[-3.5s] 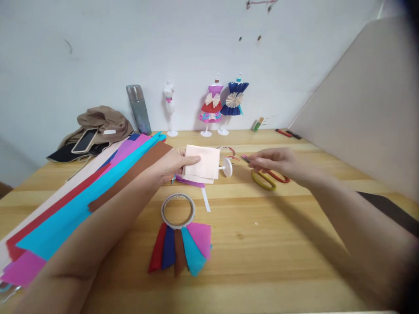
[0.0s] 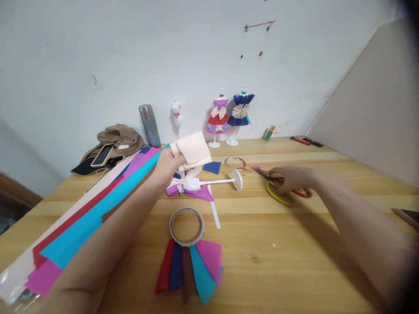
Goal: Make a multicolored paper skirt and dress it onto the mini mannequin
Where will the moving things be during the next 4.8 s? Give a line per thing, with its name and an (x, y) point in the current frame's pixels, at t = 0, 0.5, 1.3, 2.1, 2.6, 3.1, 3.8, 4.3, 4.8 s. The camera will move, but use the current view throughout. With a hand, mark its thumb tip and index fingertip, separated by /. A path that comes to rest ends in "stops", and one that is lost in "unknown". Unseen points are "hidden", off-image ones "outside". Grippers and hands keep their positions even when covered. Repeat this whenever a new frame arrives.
cream paper sheet: (192, 150) (191, 144) (198, 149) (221, 188) (221, 173) (228, 165) (194, 149) (196, 139) (201, 157)
scissors with yellow and red handles: (275, 181) (255, 153) (252, 165) (252, 171) (254, 165) (257, 159) (245, 163) (230, 190) (251, 173)
left hand: (197, 157)/(194, 153) (180, 152)/(183, 153) (199, 160)/(198, 149) (220, 183)/(215, 180) (221, 179)/(226, 184) (203, 153)/(211, 169) (184, 147)/(184, 145) (182, 144)/(185, 134) (191, 152)/(191, 150)
right hand: (282, 189)/(275, 186) (250, 157)/(252, 149) (245, 161)/(227, 161) (225, 184)/(231, 160) (226, 167)/(234, 152) (232, 157)/(243, 146) (238, 158)/(228, 156) (234, 178)/(211, 192) (222, 172)/(228, 165)

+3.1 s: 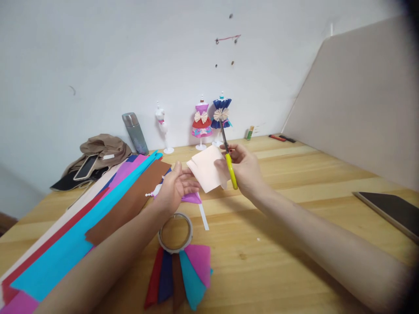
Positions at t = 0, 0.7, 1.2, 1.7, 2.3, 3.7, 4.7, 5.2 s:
cream paper sheet: (209, 168) (177, 155) (178, 146) (184, 162) (195, 158) (193, 173) (192, 169) (159, 139)
scissors with yellow and red handles: (229, 160) (221, 165) (206, 192) (224, 175) (225, 174) (236, 161) (235, 161) (218, 175)
left hand: (185, 158)/(195, 173) (167, 154)/(168, 152) (165, 151)/(167, 141) (174, 158)/(174, 156) (193, 172)/(194, 172) (185, 165)/(188, 166) (176, 164)/(177, 153) (150, 140)/(148, 138)
right hand: (212, 160)/(221, 149) (215, 161)/(209, 159) (211, 181)/(193, 196) (202, 175)/(208, 168) (200, 177)/(213, 169) (218, 161)/(221, 156) (216, 159)/(223, 155) (207, 165)/(203, 174)

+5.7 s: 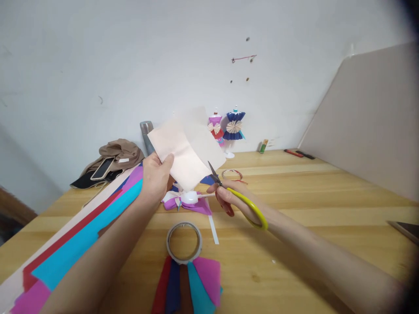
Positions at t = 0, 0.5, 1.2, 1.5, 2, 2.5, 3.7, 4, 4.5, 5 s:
cream paper sheet: (187, 148) (188, 148) (188, 150) (191, 156) (197, 159) (198, 158) (207, 164) stops
left hand: (180, 153)/(176, 151) (181, 152)/(177, 150) (183, 152)/(177, 147) (186, 154)/(179, 152) (188, 160)/(185, 154) (188, 159)/(185, 154) (198, 165)/(194, 160) (200, 166)/(195, 160) (199, 166)/(195, 160) (202, 168)/(195, 161)
right hand: (215, 188)/(218, 201) (218, 186)/(225, 202) (212, 188)/(214, 199) (217, 185)/(216, 202) (217, 185)/(223, 207) (213, 185)/(215, 201) (222, 181)/(226, 205) (222, 182)/(225, 205) (221, 180)/(231, 205) (215, 180)/(230, 200)

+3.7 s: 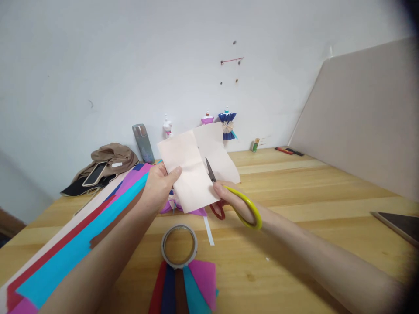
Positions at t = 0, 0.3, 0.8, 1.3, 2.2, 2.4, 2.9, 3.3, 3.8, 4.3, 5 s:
cream paper sheet: (198, 166) (198, 167) (197, 167) (195, 167) (197, 176) (194, 173) (171, 176) (183, 175) (182, 168) (192, 175) (195, 177)
scissors with yellow and red handles: (226, 194) (226, 194) (227, 194) (227, 193) (226, 193) (225, 193) (241, 201) (234, 202) (224, 204) (226, 196) (227, 194)
left hand: (189, 167)/(186, 163) (190, 168)/(187, 162) (190, 169)/(186, 162) (193, 170)/(186, 163) (196, 175)/(192, 168) (188, 170)/(187, 165) (159, 173)/(161, 165) (168, 171)/(169, 167) (172, 166)/(171, 161) (189, 171)/(188, 165) (193, 173)/(193, 167)
right hand: (213, 183)/(218, 206) (212, 183)/(218, 206) (211, 182)/(223, 206) (206, 181)/(222, 200) (212, 182)/(221, 208) (211, 184)/(221, 208) (231, 203)/(239, 205) unknown

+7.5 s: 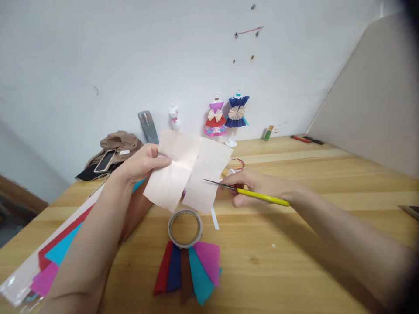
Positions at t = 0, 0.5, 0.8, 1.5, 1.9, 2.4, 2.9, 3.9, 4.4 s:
cream paper sheet: (188, 171) (186, 173) (185, 173) (183, 170) (188, 173) (187, 174) (191, 176) (184, 169) (141, 175)
scissors with yellow and red handles: (243, 191) (242, 193) (241, 192) (239, 190) (242, 195) (242, 199) (242, 200) (235, 200) (249, 193)
small cream paper piece: hidden hidden hidden hidden hidden hidden hidden (206, 201) (217, 200)
left hand: (175, 165)/(175, 163) (173, 168)/(173, 168) (172, 170)/(172, 170) (175, 167)/(177, 164) (177, 168)/(178, 166) (180, 170)/(182, 168) (181, 172)/(182, 170) (176, 168)/(176, 167) (138, 174)/(136, 173)
right hand: (229, 201)/(233, 200) (228, 210)/(242, 200) unknown

